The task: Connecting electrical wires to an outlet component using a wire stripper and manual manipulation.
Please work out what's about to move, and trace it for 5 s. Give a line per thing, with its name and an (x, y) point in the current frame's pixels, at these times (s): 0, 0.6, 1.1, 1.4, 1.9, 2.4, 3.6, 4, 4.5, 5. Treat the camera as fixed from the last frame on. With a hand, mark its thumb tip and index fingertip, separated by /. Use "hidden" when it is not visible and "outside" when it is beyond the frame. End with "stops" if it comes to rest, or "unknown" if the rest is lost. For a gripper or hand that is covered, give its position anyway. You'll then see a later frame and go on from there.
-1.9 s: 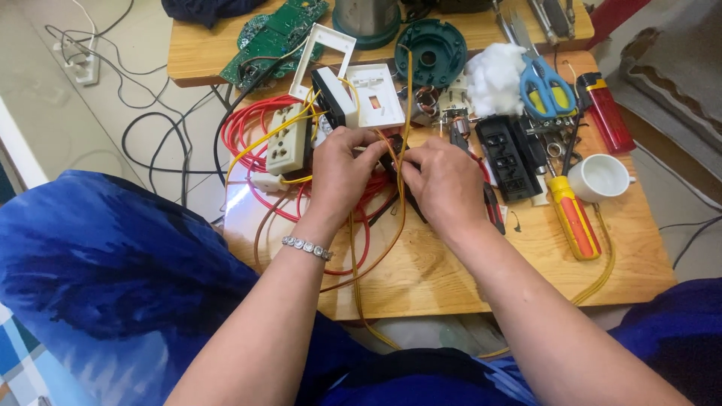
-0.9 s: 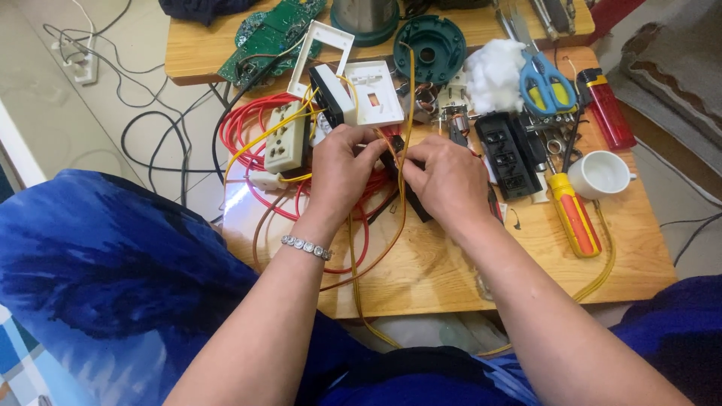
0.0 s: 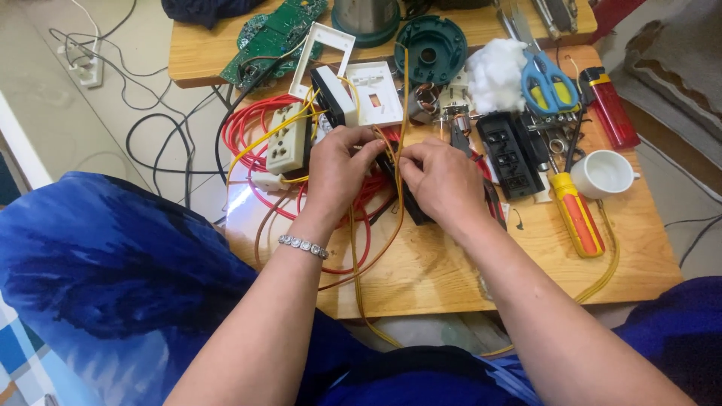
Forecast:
black outlet panel with metal contacts: (399, 179) (393, 181) (390, 188) (390, 188) (391, 188) (391, 189) (388, 192) stops
yellow-brown two-strand wire: (399, 226) (398, 225) (402, 226) (402, 227) (402, 228) (400, 228) (372, 233) (371, 232) (382, 230) (384, 229)
left hand: (380, 144)/(380, 139) (380, 144)/(379, 143) (383, 151)/(379, 147) (381, 150)/(380, 146) (380, 150)/(379, 146) (377, 153)/(377, 148) (380, 157)/(385, 154) stops
right hand: (403, 164)/(399, 163) (399, 168)/(396, 169) (399, 169)/(398, 175) (391, 176)/(395, 177) (395, 170)/(394, 176) (397, 170)/(394, 173) (395, 173)/(394, 170) (398, 174)/(396, 170) (397, 173)/(397, 170) (395, 172)/(402, 170)

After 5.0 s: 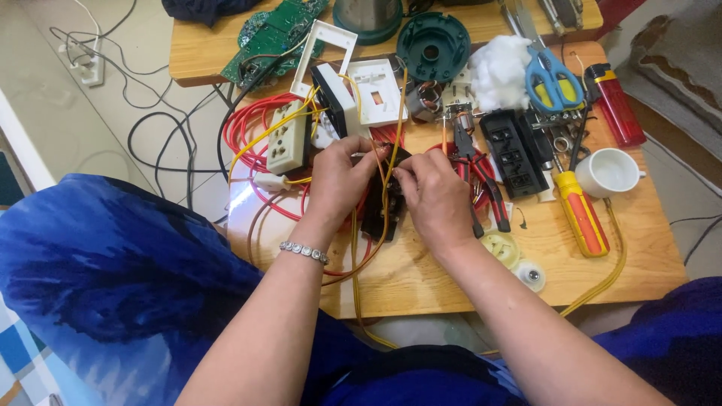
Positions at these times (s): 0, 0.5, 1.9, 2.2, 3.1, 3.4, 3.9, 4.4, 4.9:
black outlet panel with metal contacts: (386, 193) (386, 195) (385, 191) (393, 185) (416, 154) (419, 152) (415, 150) (405, 157) (402, 158)
yellow-brown two-strand wire: (385, 230) (384, 231) (382, 229) (374, 230) (393, 227) (404, 232) (406, 238) (412, 253) (407, 250)
left hand: (384, 152)/(382, 155) (385, 154)/(381, 157) (381, 155)/(381, 159) (379, 149)/(380, 148) (396, 142)/(394, 129) (408, 149)/(405, 136) (393, 122)/(390, 125) (398, 135)/(389, 130) (393, 135)/(385, 131)
right hand: (395, 173)/(402, 171) (395, 175)/(401, 173) (399, 175)/(400, 172) (401, 171)/(403, 166) (426, 142)/(431, 135) (427, 144)/(433, 135) (423, 141)/(426, 129) (410, 148)/(410, 134) (409, 146)/(409, 135)

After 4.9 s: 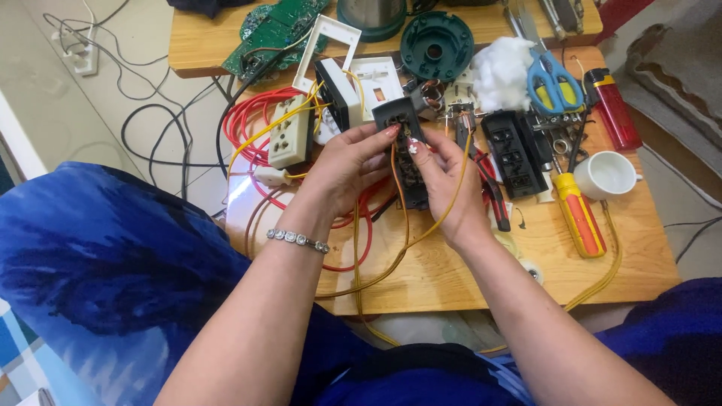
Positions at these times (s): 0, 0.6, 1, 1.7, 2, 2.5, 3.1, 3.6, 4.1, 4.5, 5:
black outlet panel with metal contacts: (405, 153) (405, 152) (390, 134) (390, 129) (395, 123) (389, 117) (380, 117) (382, 114) (400, 106) stops
yellow-brown two-strand wire: (407, 246) (411, 248) (403, 237) (427, 232) (432, 233) (432, 230) (425, 230) (433, 228) (437, 226) (440, 224) (445, 224)
left hand: (398, 130)/(388, 127) (399, 131)/(389, 125) (379, 122)/(369, 116) (376, 116)/(368, 107) (383, 110)/(373, 94) (373, 107)/(358, 86) (364, 109)/(342, 89) (365, 103)/(349, 83) (403, 128)/(377, 97) (396, 131)/(375, 94) (398, 134)/(378, 95)
right hand: (413, 141)/(413, 130) (413, 137)/(410, 127) (383, 175)/(406, 137) (400, 175)/(406, 159) (400, 171)/(409, 158) (398, 162)/(405, 147) (395, 168)/(406, 164) (402, 163)/(402, 146) (408, 161)/(418, 151) (413, 155)/(421, 151) (415, 151)/(422, 137)

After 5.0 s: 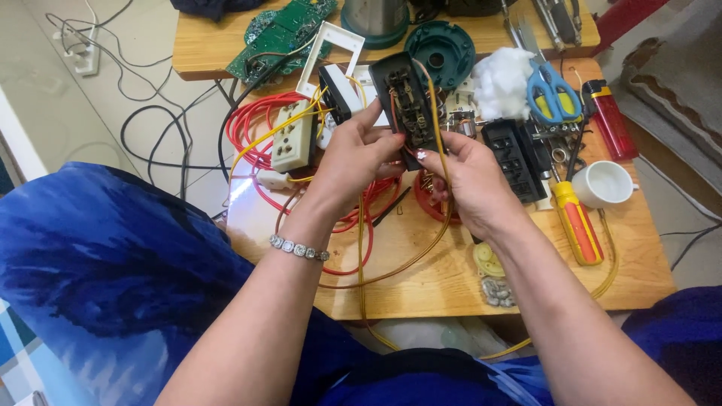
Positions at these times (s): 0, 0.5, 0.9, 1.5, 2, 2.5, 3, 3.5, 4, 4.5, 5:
black outlet panel with metal contacts: (407, 109) (405, 111) (399, 113) (397, 114) (398, 114) (393, 120) (386, 118) (385, 118) (398, 112) (399, 110) (405, 108)
left hand: (400, 137)/(380, 99) (391, 124)/(386, 101) (385, 109)/(382, 98) (378, 105)/(379, 99) (375, 102)/(382, 100) (377, 103)/(378, 109) (364, 100)/(366, 108) (366, 102)/(366, 109) (389, 106)/(384, 106) (399, 133)/(386, 109) (407, 131)/(394, 107)
right hand: (416, 154)/(423, 141) (418, 159)/(425, 140) (413, 160)/(418, 139) (410, 164)/(414, 140) (414, 162)/(418, 141) (408, 168)/(409, 141) (414, 165)/(411, 147) (420, 170)/(413, 149) (422, 166)/(418, 146) (424, 166)/(421, 148) (414, 149)/(426, 146)

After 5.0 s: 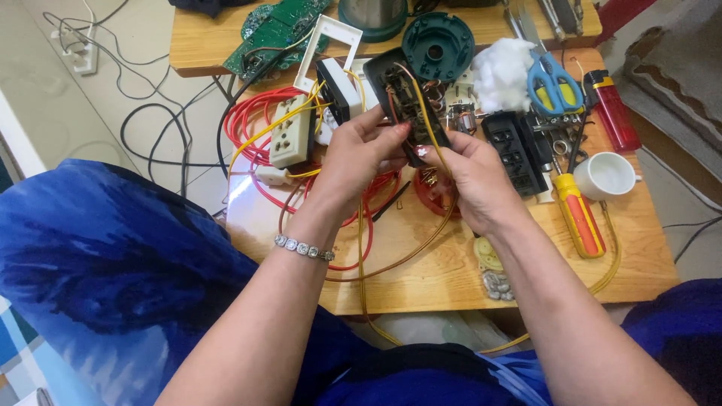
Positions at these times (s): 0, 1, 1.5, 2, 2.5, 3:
black outlet panel with metal contacts: (406, 106) (402, 112) (382, 113) (382, 104) (392, 112) (398, 110)
yellow-brown two-strand wire: (444, 221) (449, 227) (434, 224) (422, 211) (425, 211) (418, 211)
left hand: (408, 129)/(395, 106) (383, 114)/(391, 108) (363, 115)/(370, 111) (363, 103)/(365, 91) (368, 105)/(374, 97) (379, 103)/(389, 98)
right hand: (415, 148)/(427, 145) (412, 158)/(419, 144) (409, 135)/(430, 98) (461, 123)/(461, 98) (458, 122)/(454, 114) (453, 118)/(457, 113)

